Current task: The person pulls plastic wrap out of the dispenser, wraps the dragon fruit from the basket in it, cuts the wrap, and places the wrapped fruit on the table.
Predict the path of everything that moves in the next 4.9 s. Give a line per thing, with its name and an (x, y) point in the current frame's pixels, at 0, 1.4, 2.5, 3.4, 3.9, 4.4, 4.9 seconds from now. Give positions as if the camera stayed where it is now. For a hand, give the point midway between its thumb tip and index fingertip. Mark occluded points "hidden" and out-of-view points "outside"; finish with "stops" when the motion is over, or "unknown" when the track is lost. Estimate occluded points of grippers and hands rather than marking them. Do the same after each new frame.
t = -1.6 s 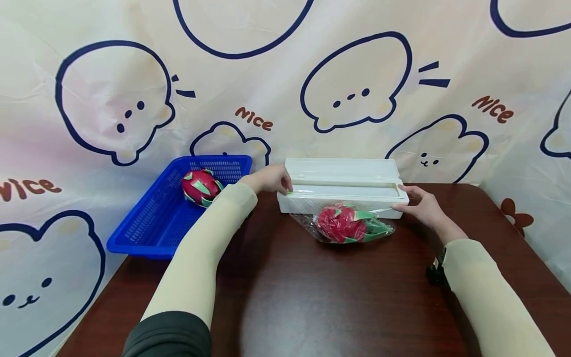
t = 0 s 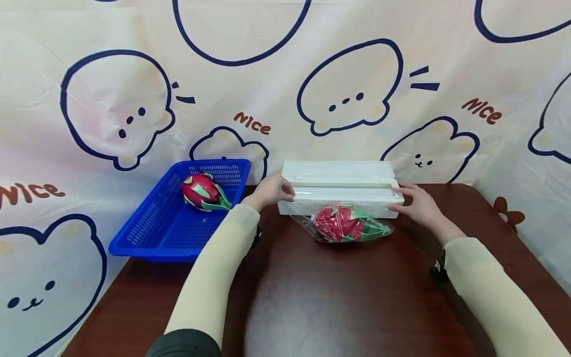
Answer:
left hand: (289, 199) (304, 205) (323, 216) (323, 217) (324, 222) stops
right hand: (385, 197) (374, 205) (353, 215) (354, 215) (352, 220) (365, 222) (371, 234)

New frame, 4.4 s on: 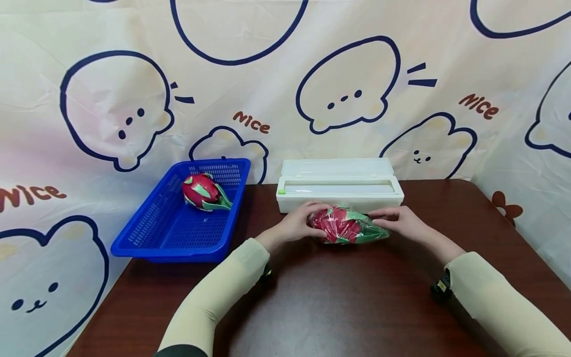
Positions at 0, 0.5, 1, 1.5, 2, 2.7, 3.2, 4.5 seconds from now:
left hand: (325, 222) (325, 221) (325, 217) (324, 214) (327, 211) (327, 209) (310, 218) (319, 221)
right hand: (365, 219) (371, 231) (372, 230) (373, 227) (357, 212) (345, 218) stops

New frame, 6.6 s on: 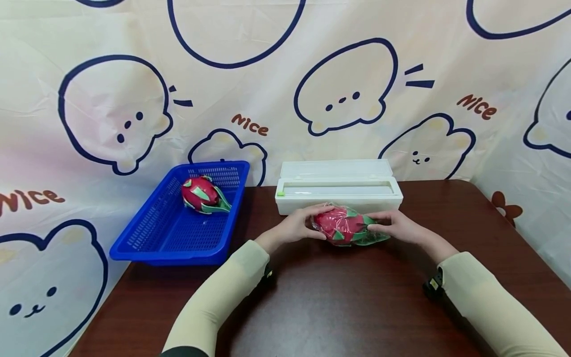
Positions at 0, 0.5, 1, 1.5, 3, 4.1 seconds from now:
dragon fruit in plastic wrap: (346, 226) (346, 230) (346, 231) (343, 231) (348, 229) (431, 223)
left hand: (325, 221) (322, 219) (320, 219) (302, 218) (286, 222) (323, 215)
right hand: (359, 223) (358, 223) (359, 214) (340, 213) (335, 226) (417, 217)

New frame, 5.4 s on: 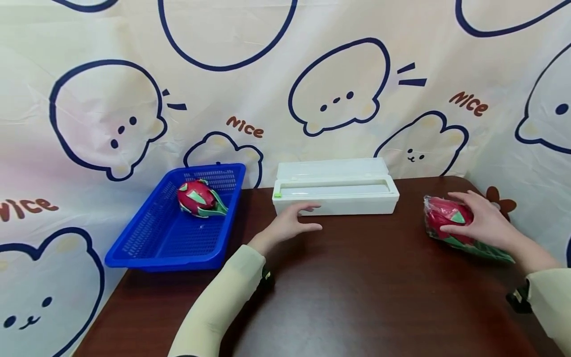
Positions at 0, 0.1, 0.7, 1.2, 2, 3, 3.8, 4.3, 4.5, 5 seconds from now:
clear plastic wrap sheet: hidden hidden (334, 192) (334, 192) (334, 192) (331, 187) (332, 185) (334, 180) (335, 176) (335, 171)
left hand: (315, 216) (312, 214) (290, 191) (290, 189) (290, 189) (288, 185) (288, 182) (286, 174) (286, 168) (284, 155)
right hand: (437, 212) (433, 209) (371, 190) (366, 190) (366, 186) (364, 184) (366, 178) (370, 168) (372, 162) (375, 150)

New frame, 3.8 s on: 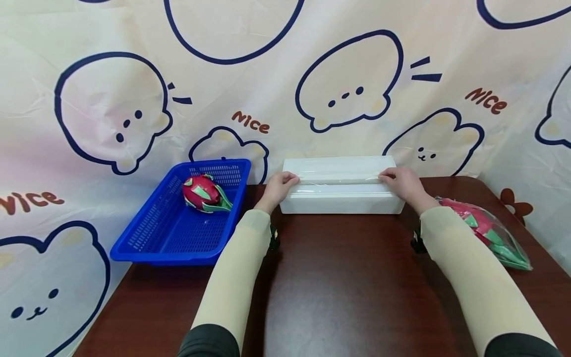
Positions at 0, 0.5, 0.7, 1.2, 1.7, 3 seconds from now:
clear plastic wrap sheet: (339, 183) (341, 178) (342, 175) (342, 170) (342, 160) (346, 136)
left hand: (293, 179) (292, 172) (292, 165) (290, 152) (288, 139) (283, 92)
right hand: (374, 177) (378, 167) (381, 161) (384, 149) (389, 135) (408, 87)

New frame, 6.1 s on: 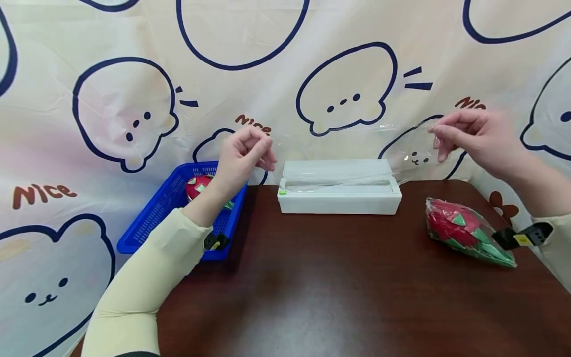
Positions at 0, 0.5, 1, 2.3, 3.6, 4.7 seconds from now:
clear plastic wrap sheet: (350, 162) (348, 201) (350, 230) (344, 253) (344, 265) (344, 265)
left hand: (265, 143) (266, 187) (278, 226) (282, 300) (284, 289) (295, 255)
right hand: (425, 133) (419, 179) (410, 219) (402, 298) (399, 283) (369, 242)

